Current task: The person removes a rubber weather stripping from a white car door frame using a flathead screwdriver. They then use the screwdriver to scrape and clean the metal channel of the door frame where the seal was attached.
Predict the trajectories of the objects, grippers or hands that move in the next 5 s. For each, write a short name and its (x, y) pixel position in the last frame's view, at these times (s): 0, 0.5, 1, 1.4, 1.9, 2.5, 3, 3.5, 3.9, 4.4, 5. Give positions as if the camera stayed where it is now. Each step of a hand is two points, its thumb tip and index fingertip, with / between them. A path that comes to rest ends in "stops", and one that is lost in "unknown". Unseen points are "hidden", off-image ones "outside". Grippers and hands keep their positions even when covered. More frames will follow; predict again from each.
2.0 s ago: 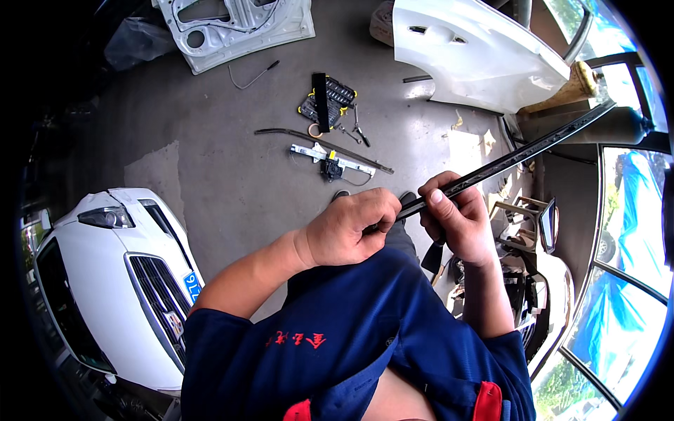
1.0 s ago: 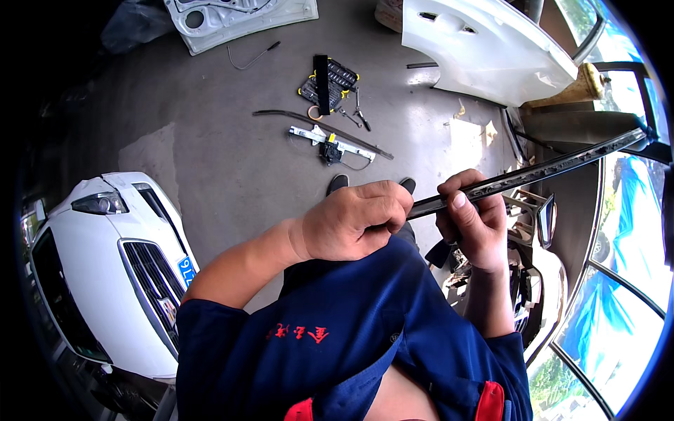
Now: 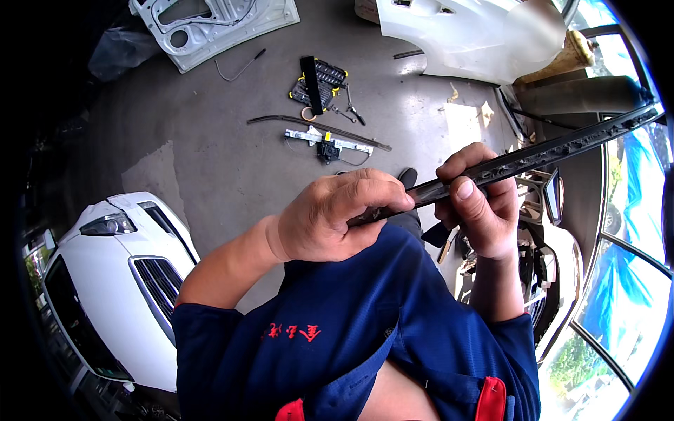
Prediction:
long black and chrome window trim strip: (453, 185) (473, 171) (515, 139) (532, 132) (536, 146) (449, 154) (201, 206) (206, 237) (207, 240) (201, 226) (296, 219)
putty knife scraper with dark handle: (441, 229) (462, 219) (523, 188) (549, 175) (538, 167) (515, 152) (486, 269) (396, 344) (403, 338) (350, 251) (355, 252)
left hand: (382, 217)/(406, 200) (401, 206)/(442, 191) (448, 188)/(492, 160) (472, 187)/(494, 171) (469, 192)/(490, 182) (413, 218)/(411, 211) (190, 241)/(261, 186) (172, 280)/(248, 197) (191, 293)/(253, 206) (230, 262)/(239, 224) (301, 261)/(302, 231)
right hand: (457, 181)/(445, 172) (475, 174)/(457, 161) (522, 149)/(501, 139) (550, 142)/(531, 135) (554, 162)/(538, 152) (495, 181)/(450, 133) (659, 195)/(634, 114) (531, 360)/(536, 296) (494, 333)/(514, 318) (405, 263)/(373, 222) (371, 267)/(384, 261)

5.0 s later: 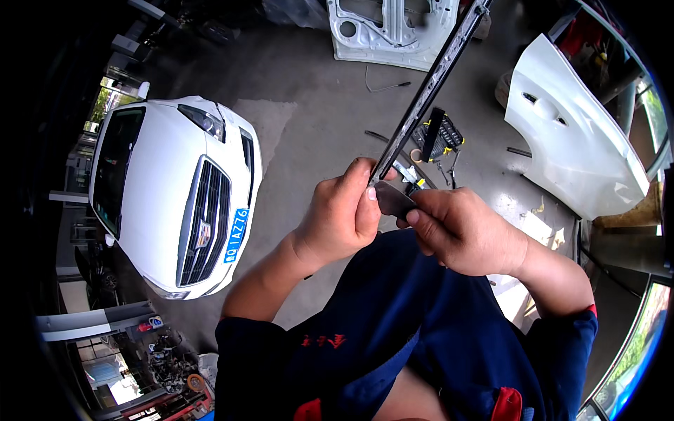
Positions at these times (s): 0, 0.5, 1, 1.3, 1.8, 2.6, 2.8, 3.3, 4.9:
long black and chrome window trim strip: (388, 160) (392, 157) (375, 159) (378, 159) (386, 170) (399, 193) (400, 195) (376, 184) (383, 172)
putty knife scraper with dark handle: (409, 208) (416, 203) (417, 192) (413, 195) (407, 203) (406, 221) (405, 222) (400, 213) (418, 195)
left hand: (372, 188)/(385, 172) (379, 181)/(391, 159) (376, 188)/(387, 161) (368, 186)/(382, 160) (370, 200)/(387, 179) (386, 231)/(398, 212) (386, 234)/(398, 212) (373, 224)/(380, 191) (374, 201)/(383, 191)
right hand: (413, 224)/(423, 232) (428, 216)/(431, 215) (430, 210)/(433, 206) (424, 212)/(427, 210) (414, 221)/(424, 218) (423, 233)/(431, 229) (426, 236)/(431, 228) (410, 231)/(427, 221) (425, 219)/(439, 217)

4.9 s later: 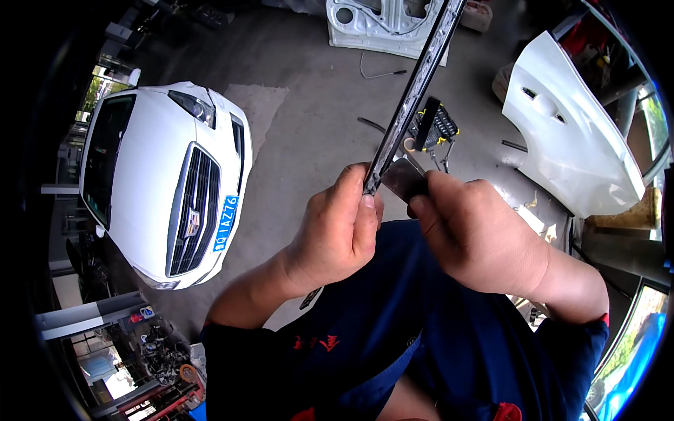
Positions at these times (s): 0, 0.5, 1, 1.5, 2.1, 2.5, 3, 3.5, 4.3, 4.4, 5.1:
long black and chrome window trim strip: (380, 163) (388, 172) (390, 182) (386, 184) (381, 185) (359, 176) (365, 169) (376, 174) (374, 175) (362, 159) (386, 135)
putty knife scraper with dark handle: (417, 188) (416, 197) (411, 206) (403, 208) (395, 212) (387, 207) (405, 189) (403, 191) (393, 197) (390, 186) (438, 117)
left hand: (369, 194)/(380, 183) (375, 205)/(384, 197) (377, 221)/(388, 214) (371, 226)/(382, 218) (368, 224)/(381, 212) (356, 211)/(374, 202) (357, 207)/(378, 195) (361, 215)/(390, 203) (360, 216)/(384, 200) (352, 200)/(381, 177) (349, 184)/(365, 164)
right hand: (424, 214)/(439, 213) (419, 218)/(439, 221) (417, 228)/(436, 226) (409, 230)/(428, 224) (412, 236)/(426, 221) (408, 230)/(418, 216) (413, 214)/(434, 210) (410, 216)/(428, 213) (406, 226)/(422, 214) (410, 215)/(425, 204) (384, 124)/(389, 59)

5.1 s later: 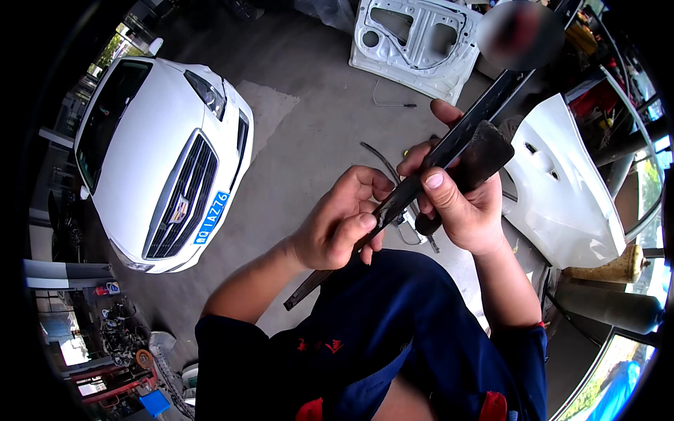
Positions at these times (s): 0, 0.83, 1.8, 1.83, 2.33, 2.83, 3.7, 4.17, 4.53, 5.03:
long black and chrome window trim strip: (419, 177) (263, 182) (266, 132) (266, 130) (260, 109) (248, 110) (292, 97) (297, 91) (322, 83) (329, 56)
putty knife scraper with dark handle: (469, 172) (286, 170) (305, 97) (304, 95) (301, 84) (292, 89) (371, 93) (326, 92) (342, 93) (341, 66)
left hand: (375, 213)/(391, 197) (266, 217)/(247, 181) (246, 159)/(259, 143) (246, 157)/(259, 140) (228, 132)/(244, 124) (211, 131)/(229, 122) (243, 109)/(263, 101) (269, 95)/(299, 82) (300, 91)/(320, 78) (314, 57)/(319, 53)
right hand: (427, 170)/(436, 109) (266, 153)/(270, 150) (299, 79)/(299, 86) (299, 77)/(299, 85) (301, 67)/(300, 73) (295, 71)/(294, 77) (384, 72)/(384, 76) (339, 71)/(350, 70) (358, 72)/(376, 76) (358, 48)/(381, 61)

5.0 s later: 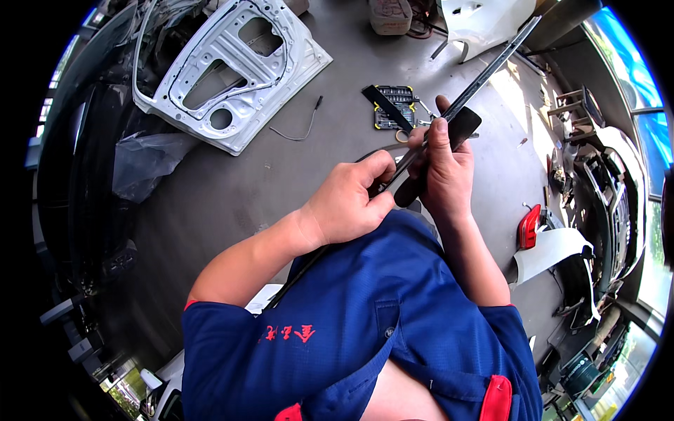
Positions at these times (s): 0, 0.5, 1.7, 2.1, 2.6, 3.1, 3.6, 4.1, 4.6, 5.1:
long black and chrome window trim strip: (402, 167) (449, 170) (402, 169) (402, 168) (404, 165) (394, 160) (384, 163) (384, 171) stops
putty knife scraper with dark handle: (436, 157) (496, 165) (447, 160) (446, 159) (446, 158) (437, 145) (426, 149) (432, 152) (429, 152) (436, 152)
left hand: (387, 191)/(386, 181) (408, 209)/(422, 183) (395, 188)/(391, 174) (394, 188)/(381, 176) (397, 184)/(384, 174) (381, 186)/(375, 170) (373, 187)/(365, 175) (367, 194)/(371, 168) (365, 197)/(364, 176) (370, 194)/(371, 173)
right hand: (442, 120)/(438, 101) (496, 139)/(500, 102) (431, 132)/(430, 132) (428, 133)/(428, 124) (430, 131)/(430, 127) (428, 113)/(420, 118) (424, 112)/(414, 124) (433, 114)/(423, 126) (429, 116)/(420, 127) (437, 115)/(426, 128)

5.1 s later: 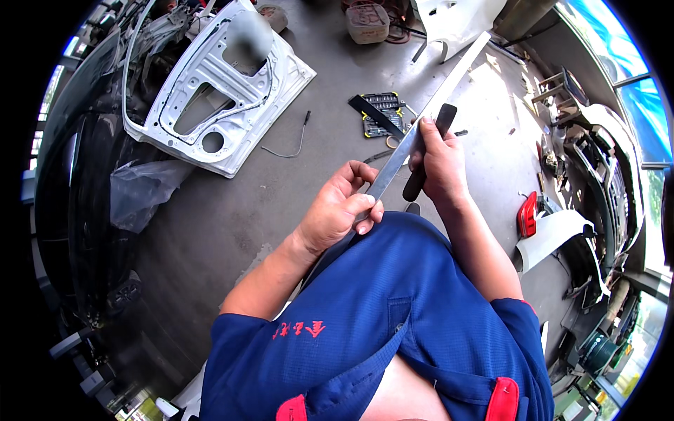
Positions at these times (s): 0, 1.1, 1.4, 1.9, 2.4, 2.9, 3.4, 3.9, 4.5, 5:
long black and chrome window trim strip: (384, 178) (378, 177) (363, 184) (384, 202) (471, 217) (532, 229) (578, 194) (582, 136) (586, 94) (592, 88)
putty knife scraper with dark handle: (430, 153) (432, 141) (420, 149) (430, 189) (497, 216) (547, 236) (588, 208) (590, 145) (589, 94) (591, 81)
left hand: (372, 200)/(370, 180) (364, 206)/(359, 185) (347, 209)/(355, 173) (365, 219)/(380, 192) (461, 228)/(472, 211) (533, 234)/(540, 225) (580, 189)/(583, 183) (584, 134)/(585, 130) (590, 98)/(588, 93) (591, 90)/(592, 91)
right hand: (426, 117)/(418, 130) (427, 104)/(414, 121) (418, 115)/(410, 128) (439, 160)/(428, 166) (509, 196)/(498, 196) (559, 221)/(551, 217) (595, 197)/(589, 194) (592, 133)/(588, 133) (587, 81)/(583, 84) (591, 71)/(583, 67)

